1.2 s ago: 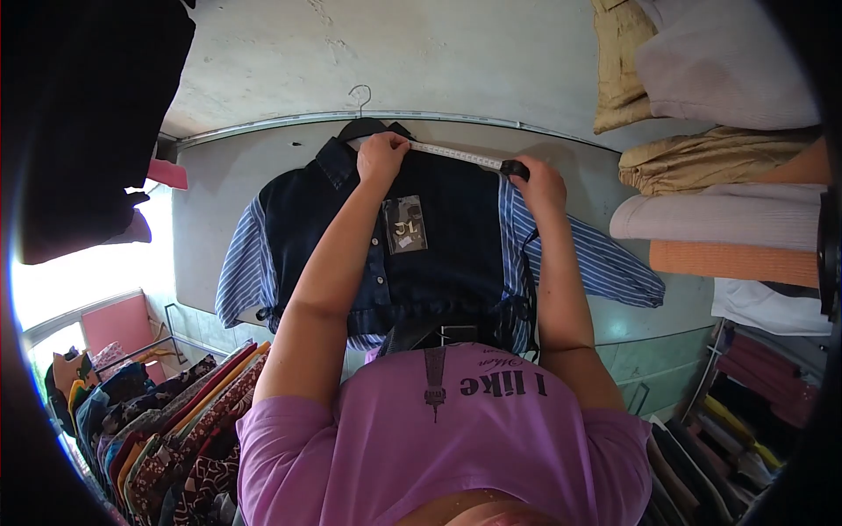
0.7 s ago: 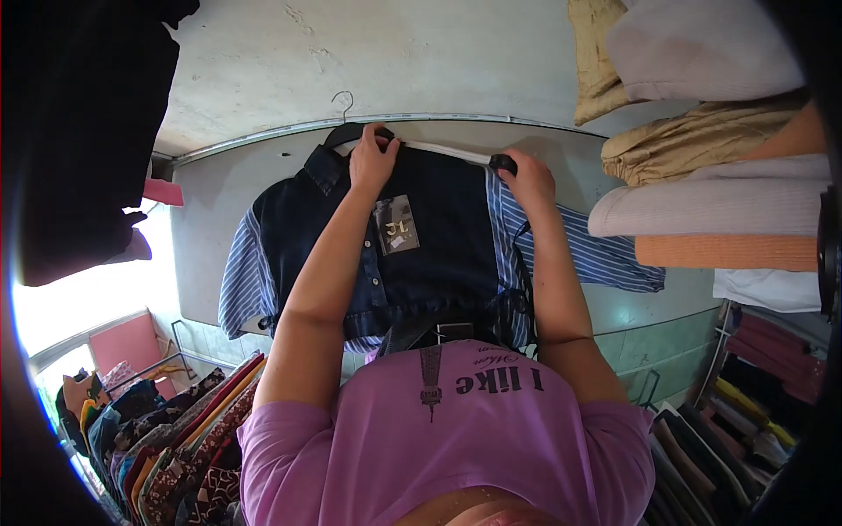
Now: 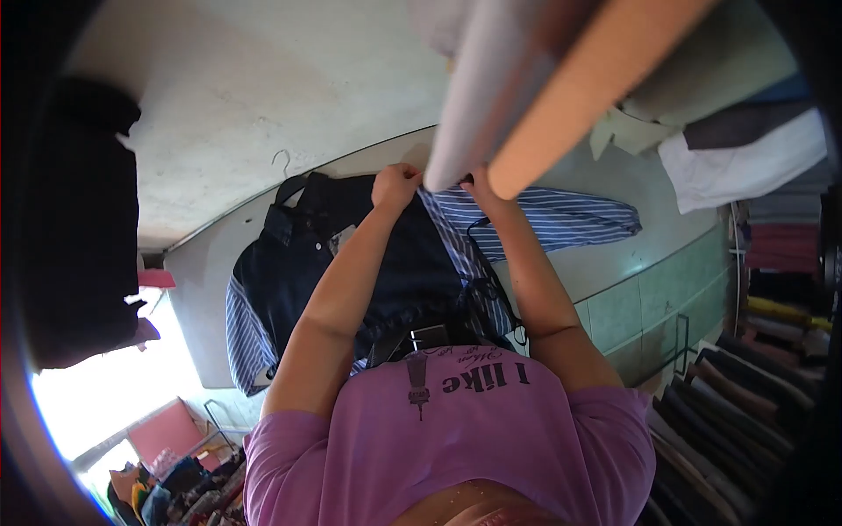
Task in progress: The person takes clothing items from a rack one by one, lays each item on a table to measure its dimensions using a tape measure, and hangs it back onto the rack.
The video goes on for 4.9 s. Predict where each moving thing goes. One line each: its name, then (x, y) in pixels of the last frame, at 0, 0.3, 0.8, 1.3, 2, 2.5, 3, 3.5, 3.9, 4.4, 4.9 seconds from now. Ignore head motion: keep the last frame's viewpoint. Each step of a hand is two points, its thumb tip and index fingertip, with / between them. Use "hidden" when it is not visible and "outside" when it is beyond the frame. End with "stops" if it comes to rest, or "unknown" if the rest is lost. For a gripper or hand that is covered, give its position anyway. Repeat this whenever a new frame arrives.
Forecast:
black retractable tape measure: (467, 179) (589, 194) (646, 206) (645, 204) (558, 228) (506, 223) (513, 245) (514, 273) (523, 275) (475, 310) (416, 159)
left hand: (420, 174)/(413, 173) (424, 179)/(415, 179) (421, 178)/(410, 177) (445, 172)/(444, 163) (516, 209)/(513, 210) (491, 185)/(487, 179) (491, 183)/(489, 178) (490, 181)/(487, 178) (488, 190)/(487, 174) (262, 257)/(254, 254) (274, 342)/(267, 345)
right hand: (467, 176)/(471, 166) (588, 202)/(591, 188) (644, 214)/(647, 201) (637, 211)/(645, 200) (554, 230)/(563, 228) (500, 228)/(519, 225) (505, 249)/(524, 247) (507, 274)/(524, 274) (518, 277)/(531, 272) (476, 310)/(473, 300) (407, 172)/(421, 143)

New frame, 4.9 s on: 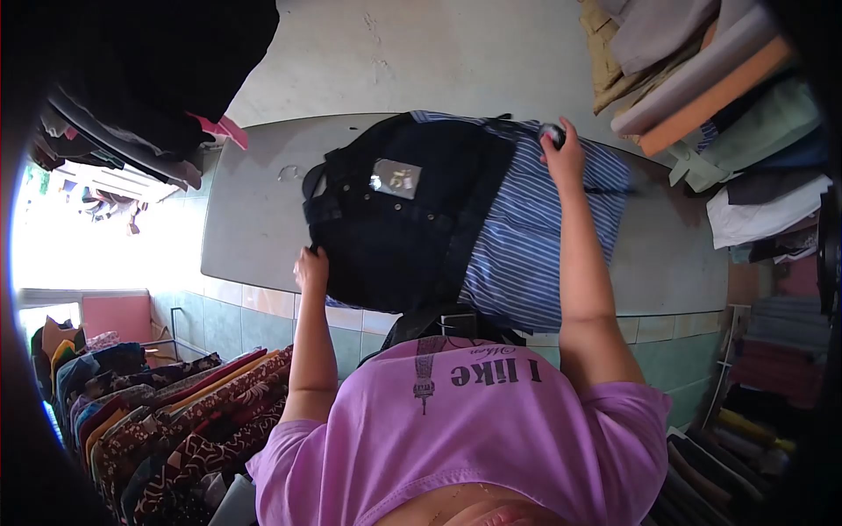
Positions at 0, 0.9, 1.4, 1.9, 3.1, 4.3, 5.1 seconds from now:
dark denim shirt with blue striped sleeves on a hanger: (460, 217) (467, 218) (467, 218) (467, 218) (467, 218) (481, 217) (592, 252)
black retractable tape measure: (553, 135) (628, 276) (445, 250) (514, 250) (619, 275) (725, 241) (764, 331)
left hand: (321, 247)/(310, 249) (380, 245)/(381, 230) (423, 242)/(425, 242) (322, 205)/(317, 204) (321, 201)/(315, 201) (364, 302)/(340, 289) (730, 323)/(743, 299)
right hand: (545, 141)/(559, 127) (619, 279)/(623, 274) (445, 257)/(448, 244) (512, 256)/(516, 245) (617, 283)/(620, 272) (731, 246)/(731, 247) (735, 344)/(746, 318)

